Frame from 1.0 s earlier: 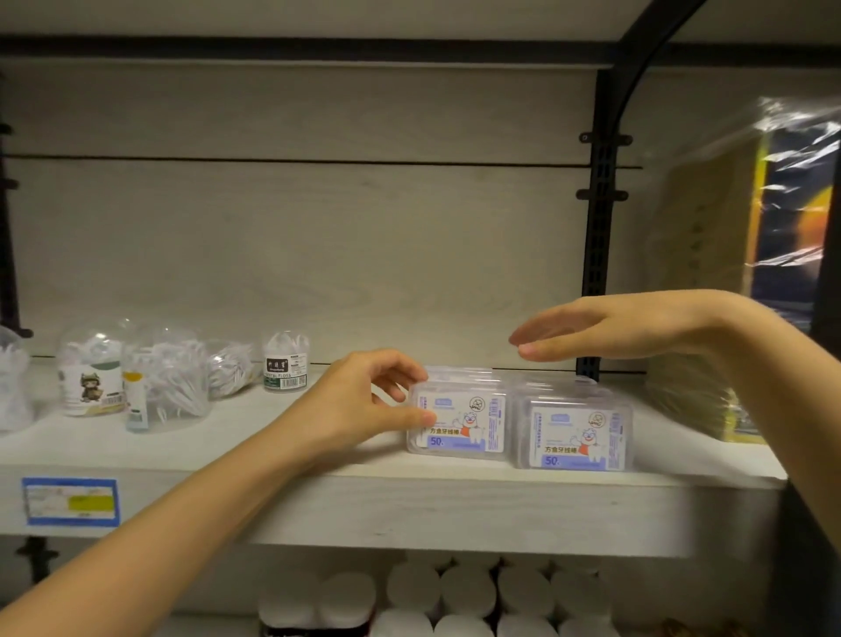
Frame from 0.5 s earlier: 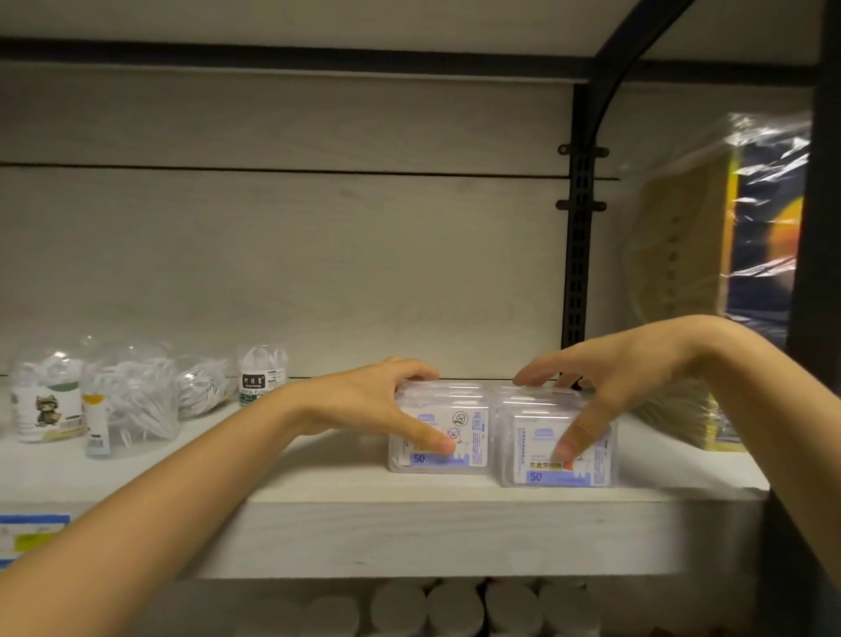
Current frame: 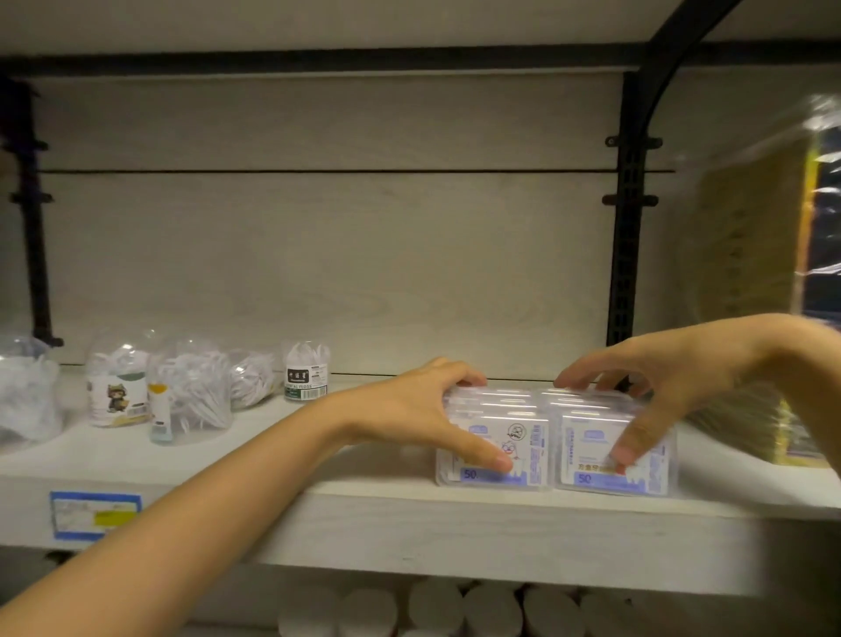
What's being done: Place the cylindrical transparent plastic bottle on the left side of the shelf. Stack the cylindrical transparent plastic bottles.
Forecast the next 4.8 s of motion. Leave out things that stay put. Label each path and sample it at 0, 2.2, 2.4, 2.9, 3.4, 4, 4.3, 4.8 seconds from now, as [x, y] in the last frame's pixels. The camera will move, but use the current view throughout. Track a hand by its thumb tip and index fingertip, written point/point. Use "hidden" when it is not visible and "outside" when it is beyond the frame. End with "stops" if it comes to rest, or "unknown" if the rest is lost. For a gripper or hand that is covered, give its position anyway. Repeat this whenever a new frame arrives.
left hand: [506, 458]/[499, 381] outside outside outside outside outside outside outside
right hand: [620, 466]/[550, 397] outside outside outside outside outside outside outside/[6, 329]

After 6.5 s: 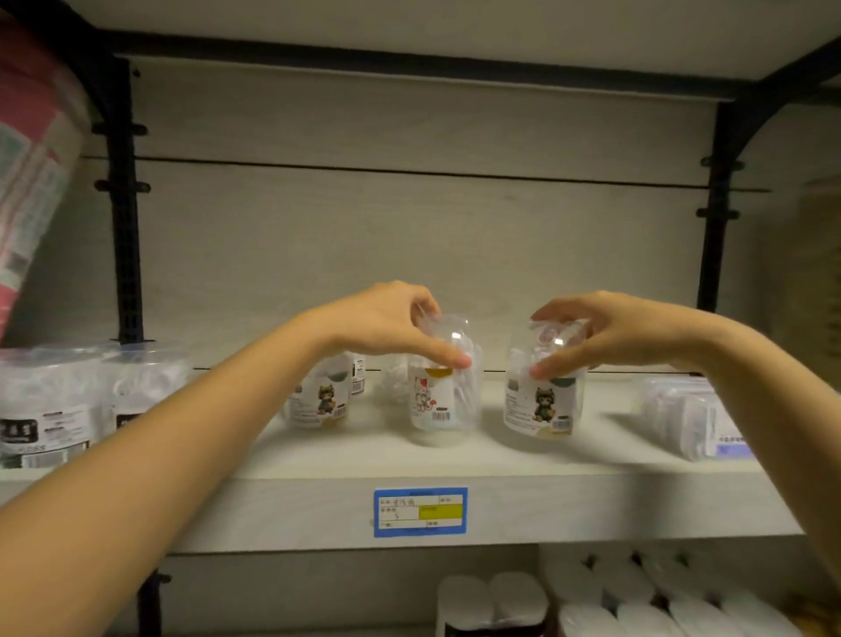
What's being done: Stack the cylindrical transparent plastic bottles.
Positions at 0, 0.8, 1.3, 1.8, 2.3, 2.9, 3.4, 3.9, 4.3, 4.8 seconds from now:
clear cylindrical floss jar with black and green label: [353, 372] [353, 372] [353, 372] [353, 372] [350, 356] [347, 339] [323, 283] [187, 303] [189, 310] [209, 385]
domed clear bottle with green cartoon label: [545, 381] [513, 387] [513, 387] [513, 387] [513, 387] [513, 387] [513, 387] hidden hidden hidden
domed clear bottle with white cat and yellow label: [397, 378] [397, 378] [410, 380] [398, 348] [391, 385] stops
left hand: [472, 361]/[448, 322] [360, 328]/[344, 329] [361, 346]/[343, 337] [341, 377]/[340, 332] [334, 380]/[338, 321] [334, 336]/[323, 309] [335, 276]/[345, 276] [118, 264]/[145, 257] outside/[32, 288] [56, 332]/[94, 321]
right hand: [530, 370]/[519, 322] [386, 321]/[419, 325] [380, 392]/[400, 362] [366, 318]/[403, 329] [337, 301]/[377, 339] [342, 327]/[336, 301] [329, 255]/[294, 226] [187, 262]/[180, 226] [185, 291]/[199, 256] [215, 363]/[212, 334]

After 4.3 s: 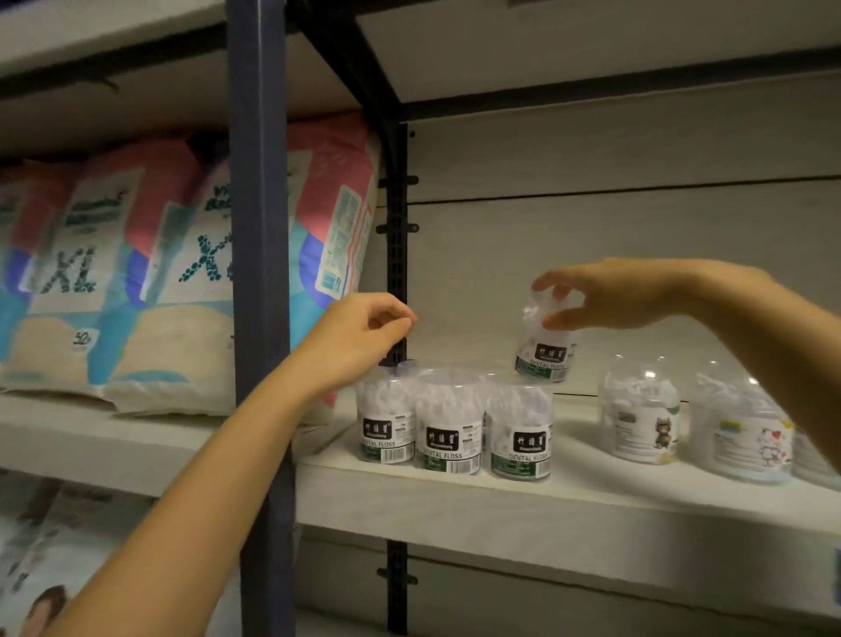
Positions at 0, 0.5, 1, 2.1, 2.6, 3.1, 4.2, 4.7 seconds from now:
clear cylindrical floss jar with black and green label: [548, 336] [557, 410] stops
left hand: [408, 317]/[422, 318] [446, 355]/[446, 345] [480, 360]/[464, 349] outside outside outside outside outside
right hand: [539, 319]/[524, 286] [554, 386]/[521, 358] [558, 377]/[518, 337] outside outside outside outside outside

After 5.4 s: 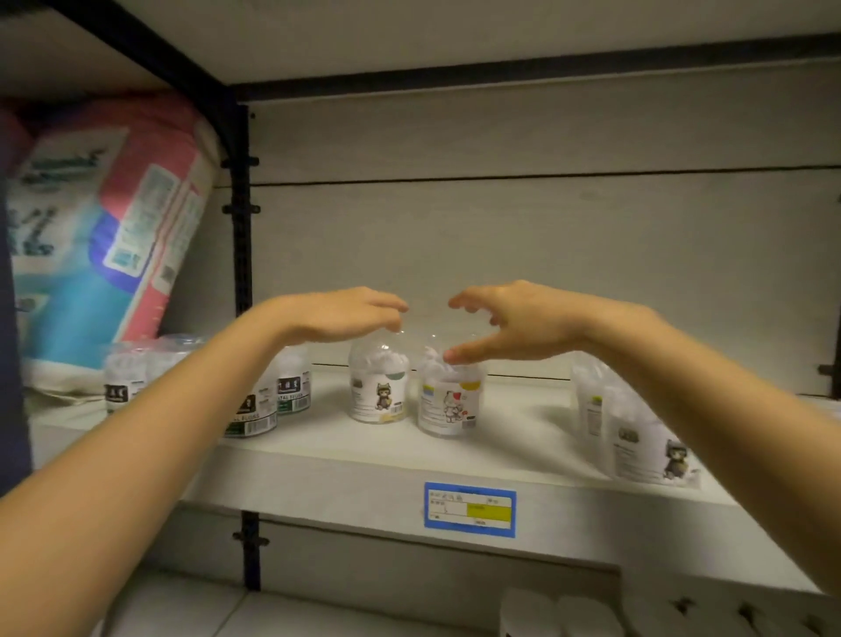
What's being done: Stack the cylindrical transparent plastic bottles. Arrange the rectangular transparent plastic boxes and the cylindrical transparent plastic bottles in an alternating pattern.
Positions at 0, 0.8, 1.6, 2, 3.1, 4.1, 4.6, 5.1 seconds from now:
bunch of clear rectangular floss boxes with purple labels: outside outside outside outside outside [835, 450] [780, 267] [426, 337]
domed clear bottle with green cartoon label: [653, 433] [653, 433] [668, 420] [660, 418] [681, 425] stops
domed clear bottle with green cartoon label: [378, 376] [492, 405] [565, 409] [562, 409] [586, 415] stops
domed clear bottle with white cat and yellow label: [451, 386] [540, 382] [590, 358] hidden hidden hidden hidden hidden
left hand: [405, 326]/[415, 307] [511, 390]/[522, 337] [595, 385]/[554, 323] [594, 424]/[560, 330] [683, 307]/[628, 250] [822, 460]/[770, 412] [740, 276]/[713, 233] [389, 351]/[417, 307]
right hand: [439, 357]/[440, 303] [522, 367]/[506, 329] [704, 436]/[634, 318] [695, 436]/[621, 330] outside/[793, 327] outside/[801, 412] outside/[769, 241] [447, 353]/[440, 310]

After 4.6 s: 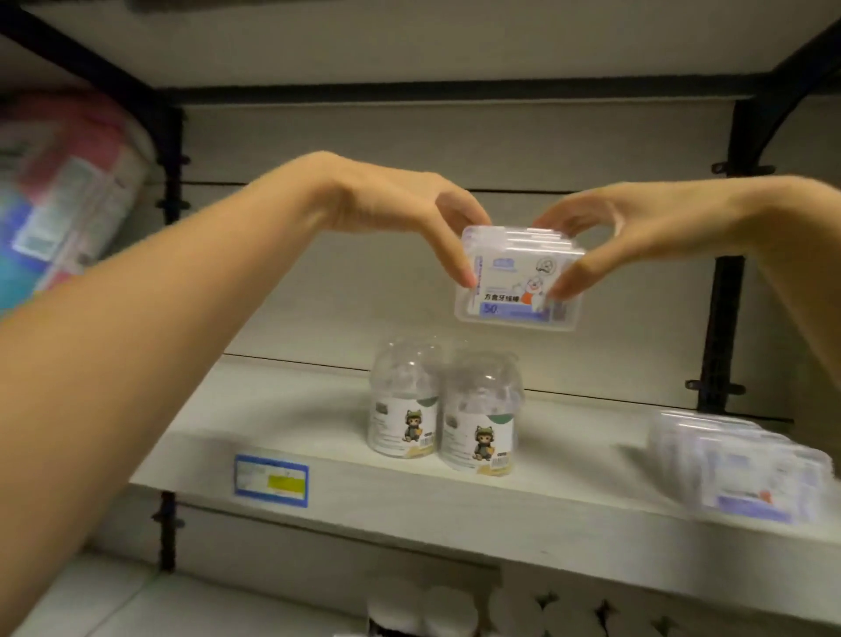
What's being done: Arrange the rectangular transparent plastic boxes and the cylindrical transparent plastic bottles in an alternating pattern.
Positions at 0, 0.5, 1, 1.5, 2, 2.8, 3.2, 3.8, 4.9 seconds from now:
bunch of clear rectangular floss boxes with purple labels: [520, 277] [253, 324] [277, 390] [326, 403] stops
bunch of clear rectangular floss boxes with purple labels: [746, 469] [746, 469] [746, 469] [746, 469] [746, 469] [746, 469] [725, 461] [387, 299] [274, 395]
left hand: [479, 282]/[502, 246] [215, 335]/[269, 299] [240, 403]/[293, 362] [295, 406]/[335, 384] [310, 335]/[362, 283] [718, 468]/[653, 383] [724, 475]/[692, 433] [345, 307]/[376, 273] [211, 393]/[250, 368]
right hand: [563, 292]/[527, 255] [264, 339]/[287, 303] [288, 408]/[320, 361] [345, 410]/[372, 390] [367, 319]/[393, 261] [816, 493]/[709, 398] [805, 495]/[711, 424] [412, 324]/[385, 284] [258, 398]/[293, 358]

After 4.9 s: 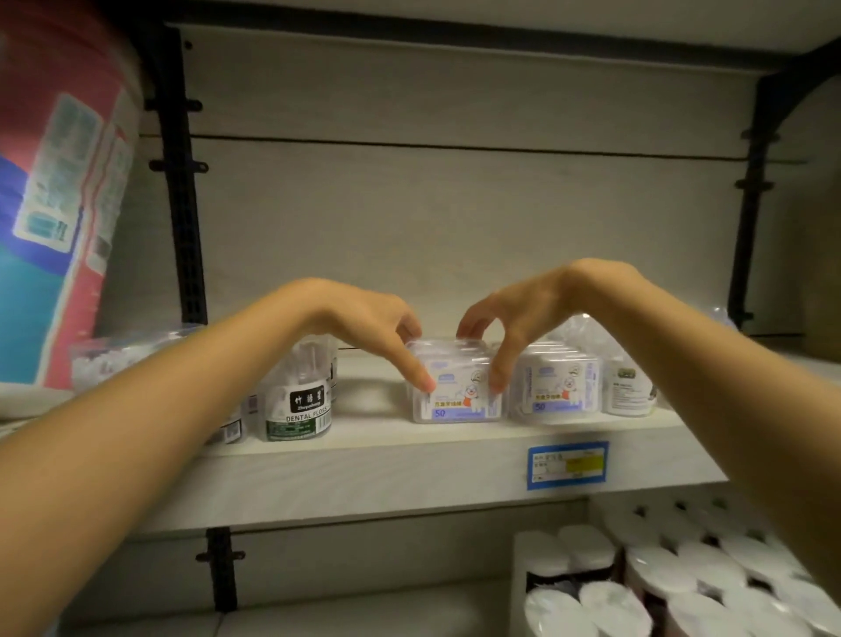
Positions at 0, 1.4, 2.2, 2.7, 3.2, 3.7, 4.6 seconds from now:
bunch of clear rectangular floss boxes with purple labels: [456, 382] [476, 385] stops
clear cylindrical floss jar with black and green label: hidden [236, 389] [247, 288] [307, 373] [307, 387] [319, 380] [322, 384]
clear cylindrical floss jar with black and green label: [297, 393] [304, 386] [327, 309] [373, 358] [377, 387] [391, 380] [395, 382]
left hand: [441, 391]/[416, 358] [220, 379]/[235, 329] [236, 257]/[241, 217] [322, 349]/[319, 289] [319, 376]/[313, 318] [329, 369]/[321, 310] [263, 338]/[265, 304]
right hand: [485, 387]/[455, 341] [247, 377]/[313, 330] [250, 277]/[346, 279] [306, 336]/[363, 295] [323, 381]/[351, 330] [355, 368]/[357, 329] [277, 316]/[288, 296]

